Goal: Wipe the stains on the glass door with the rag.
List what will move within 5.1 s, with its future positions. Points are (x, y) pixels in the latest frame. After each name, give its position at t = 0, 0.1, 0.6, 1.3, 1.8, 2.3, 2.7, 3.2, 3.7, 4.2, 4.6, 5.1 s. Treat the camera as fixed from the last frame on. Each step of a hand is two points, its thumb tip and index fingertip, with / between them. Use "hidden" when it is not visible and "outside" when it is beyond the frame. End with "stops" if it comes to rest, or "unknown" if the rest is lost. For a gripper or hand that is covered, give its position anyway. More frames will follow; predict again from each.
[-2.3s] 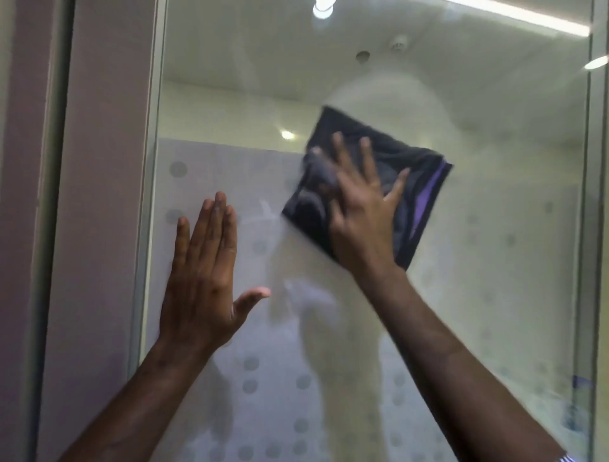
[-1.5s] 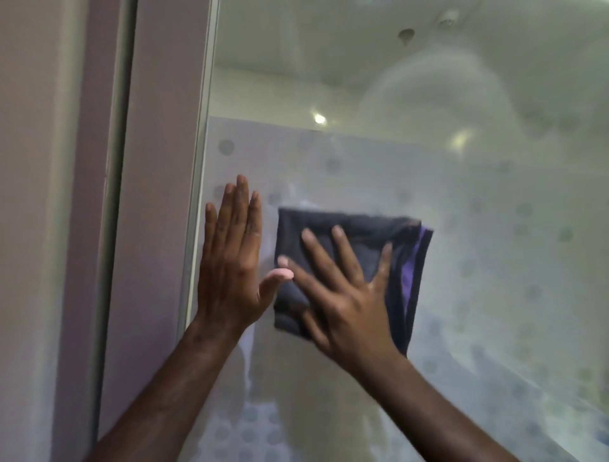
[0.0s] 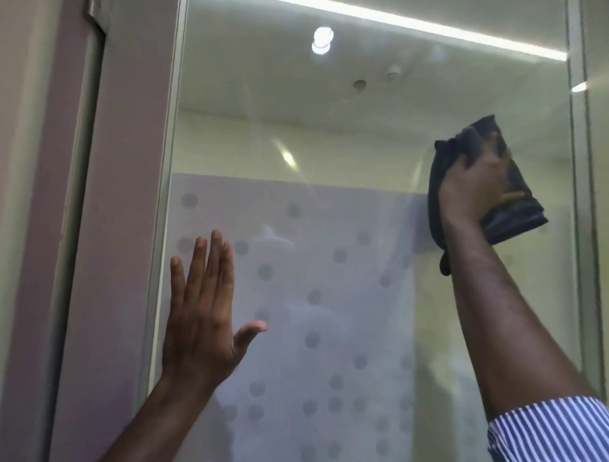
dark gray and purple rag: (483, 186) (461, 171) (432, 168) (403, 159) (319, 172) (508, 220) (373, 215) (484, 242) (389, 323) (421, 266) (266, 305) (386, 234)
left hand: (270, 310)/(230, 246) (272, 312)/(232, 247) (267, 292)/(228, 235) (252, 222)/(221, 167) (253, 229)/(242, 172) (252, 223)/(229, 167) (252, 226)/(225, 168) (237, 310)/(202, 245) (241, 314)/(203, 247) (237, 341)/(203, 274) (225, 351)/(193, 273) (228, 349)/(202, 278)
right hand: (465, 157)/(468, 134) (429, 145)/(437, 116) (403, 154)/(405, 116) (373, 157)/(359, 123) (279, 170)/(262, 145) (492, 197)/(508, 174) (326, 222)/(326, 172) (454, 238)/(466, 193) (345, 333)/(348, 280) (387, 266)/(392, 215) (205, 326)/(207, 287) (356, 238)/(341, 198)

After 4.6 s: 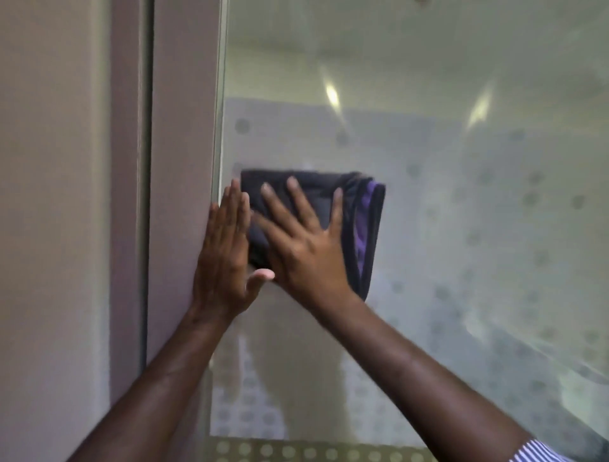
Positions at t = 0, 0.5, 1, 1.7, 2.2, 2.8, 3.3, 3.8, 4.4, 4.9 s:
dark gray and purple rag: (312, 229) (439, 165) (332, 145) outside (340, 292) (410, 362) outside outside outside outside
left hand: (278, 260)/(247, 194) (279, 259)/(255, 201) (283, 258)/(253, 200) (281, 259)/(253, 198) (273, 262)/(250, 201) (275, 324)/(256, 260) (340, 431)/(348, 423) outside outside outside/(309, 453)
right hand: (258, 242)/(259, 209) (405, 169)/(394, 124) (283, 151)/(269, 123) outside (298, 287)/(294, 255) (382, 363)/(363, 343) (432, 452)/(429, 427) outside outside outside

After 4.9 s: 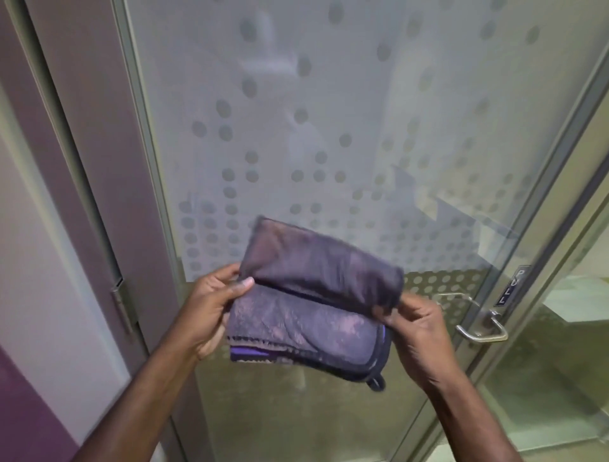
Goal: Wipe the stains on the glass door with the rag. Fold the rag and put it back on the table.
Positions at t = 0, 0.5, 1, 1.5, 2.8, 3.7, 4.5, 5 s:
dark gray and purple rag: (312, 300) (307, 312) (319, 357) (382, 360) outside outside outside outside
left hand: (253, 285)/(265, 272) (260, 278)/(264, 268) (302, 318)/(322, 283) (391, 295)/(370, 293) outside outside outside outside
right hand: (370, 310)/(365, 290) (379, 311)/(361, 316) (308, 355)/(305, 321) (381, 371)/(381, 329) outside outside outside outside

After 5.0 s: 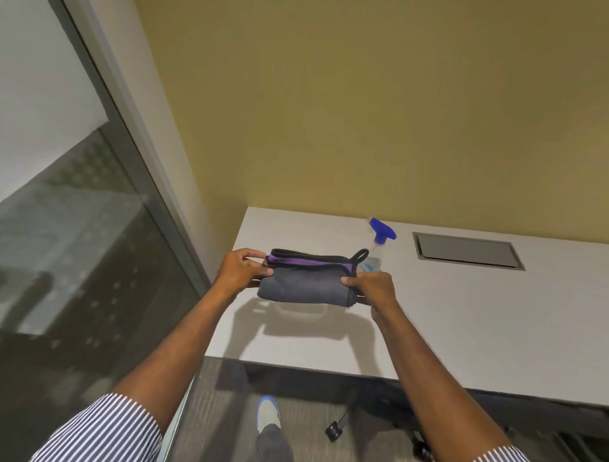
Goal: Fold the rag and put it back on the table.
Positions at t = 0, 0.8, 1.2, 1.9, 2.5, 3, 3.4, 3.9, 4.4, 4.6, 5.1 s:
spray bottle with blue nozzle: (375, 251) (375, 251) (375, 251) (375, 251) (375, 251) (375, 251) (375, 251) (375, 251) (373, 254) (373, 254) (364, 229)
left hand: (269, 275)/(264, 260) (277, 274)/(267, 267) (283, 274)/(270, 266) (290, 275)/(281, 272) (287, 293)/(287, 278) (292, 291)/(281, 261) (306, 269)/(292, 249) (356, 261)/(346, 237) (386, 252)/(377, 246) (380, 253)/(377, 249) (373, 219)/(368, 221)
right hand: (341, 284)/(352, 285) (325, 275)/(335, 284) (323, 276)/(329, 285) (318, 285)/(327, 287) (314, 289)/(327, 282) (308, 285)/(335, 266) (323, 270)/(353, 263) (371, 246)/(400, 242) (370, 234)/(378, 227) (370, 231)/(371, 230) (363, 193)/(362, 194)

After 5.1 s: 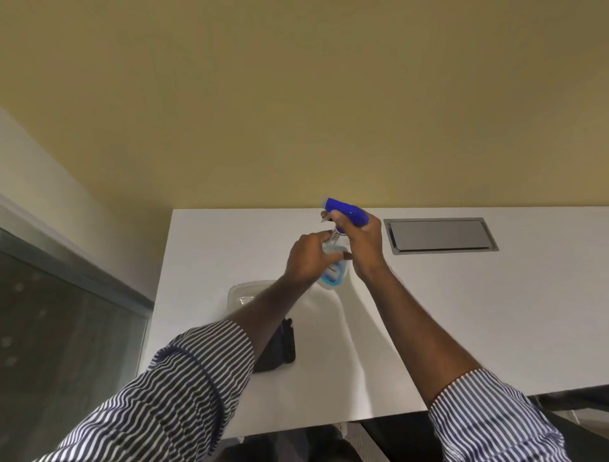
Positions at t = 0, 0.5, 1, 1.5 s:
spray bottle with blue nozzle: (336, 251) (274, 245) (248, 279) (253, 290)
left hand: (351, 251)/(342, 245) (282, 251)/(272, 233) (262, 286)/(248, 265) (264, 296)/(248, 271)
right hand: (333, 214)/(331, 212) (267, 196)/(260, 193) (229, 250)/(224, 249) (241, 280)/(234, 270)

